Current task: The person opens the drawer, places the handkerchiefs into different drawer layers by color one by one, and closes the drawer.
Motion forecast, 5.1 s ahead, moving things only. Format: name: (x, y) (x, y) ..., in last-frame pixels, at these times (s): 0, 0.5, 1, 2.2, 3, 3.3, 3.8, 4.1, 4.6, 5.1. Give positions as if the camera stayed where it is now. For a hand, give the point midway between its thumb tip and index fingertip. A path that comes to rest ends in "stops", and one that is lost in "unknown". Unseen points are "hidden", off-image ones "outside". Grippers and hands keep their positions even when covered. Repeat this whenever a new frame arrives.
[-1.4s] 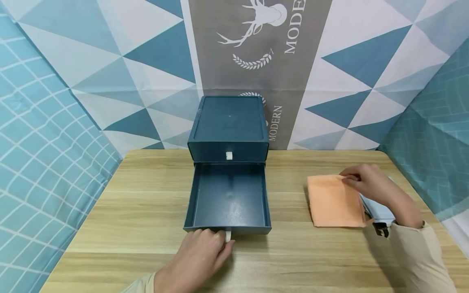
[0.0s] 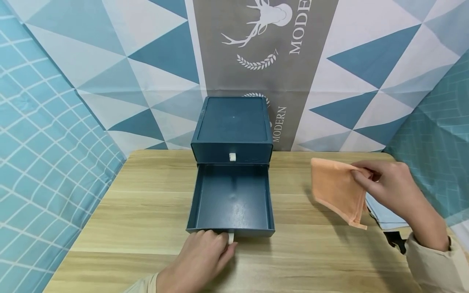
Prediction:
orange handkerchief: (339, 189) (336, 186) (335, 184) (294, 174) (246, 182) (235, 192) (231, 198) (231, 195) (231, 196) (235, 199)
dark blue drawer with white tab: (232, 200) (232, 200) (232, 200) (231, 200) (230, 205) (231, 211) (231, 203) stops
right hand: (351, 173) (352, 173) (351, 167) (313, 158) (264, 166) (248, 177) (239, 180) (240, 177) (240, 179) (242, 181)

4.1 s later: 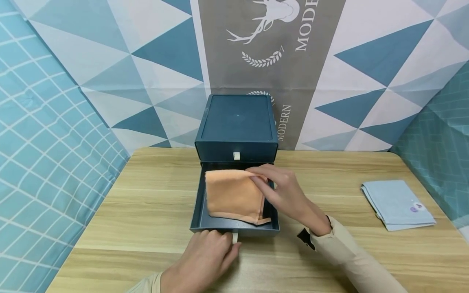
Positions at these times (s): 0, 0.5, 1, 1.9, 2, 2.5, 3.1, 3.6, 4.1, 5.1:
left hand: (229, 253) (230, 253) (231, 252) (231, 252) (231, 251) (231, 254) (231, 253) (229, 253) (227, 252) (223, 240)
right hand: (244, 177) (245, 178) (246, 181) (245, 180) (247, 178) (265, 150) (260, 141) stops

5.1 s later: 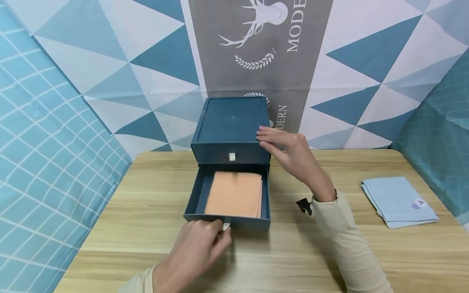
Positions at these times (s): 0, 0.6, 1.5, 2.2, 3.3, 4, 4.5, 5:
dark blue drawer with white tab: (229, 195) (231, 192) (231, 184) (232, 179) (234, 171) stops
left hand: (219, 239) (222, 234) (223, 216) (224, 200) (229, 185) (231, 201) (229, 200) (229, 205)

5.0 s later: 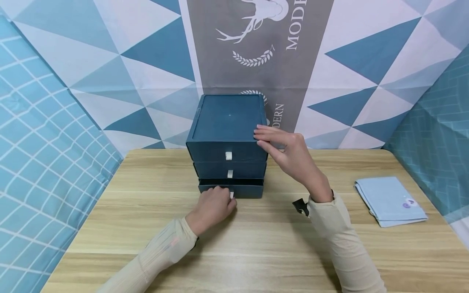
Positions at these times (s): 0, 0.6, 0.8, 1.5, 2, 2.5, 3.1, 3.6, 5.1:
dark blue drawer with white tab: (232, 188) (231, 196) (231, 200) (231, 212) stops
left hand: (224, 205) (223, 226) (224, 235) (224, 264) stops
right hand: (252, 141) (252, 140) (252, 141) (252, 140) (252, 140) (261, 142) (336, 160) (370, 160) unknown

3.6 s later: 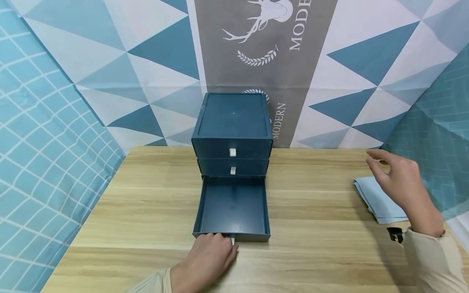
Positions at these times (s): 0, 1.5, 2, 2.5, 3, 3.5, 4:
light blue handkerchief: (381, 200) (381, 200) (383, 197) (383, 196) (384, 195) (388, 188) (381, 185)

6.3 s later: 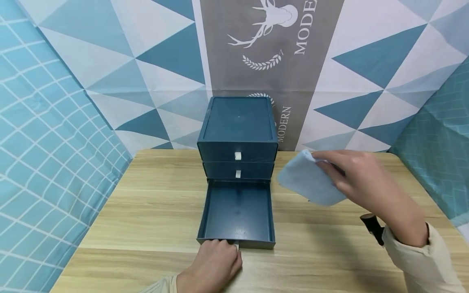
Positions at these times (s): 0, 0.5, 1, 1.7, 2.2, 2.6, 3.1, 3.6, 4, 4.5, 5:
light blue handkerchief: (311, 179) (272, 183) (246, 195) (239, 206) (240, 215) stops
right hand: (313, 163) (275, 171) (244, 181) (227, 192) (225, 196) (226, 194) (225, 199) (226, 195) (242, 154) (262, 141) (263, 141)

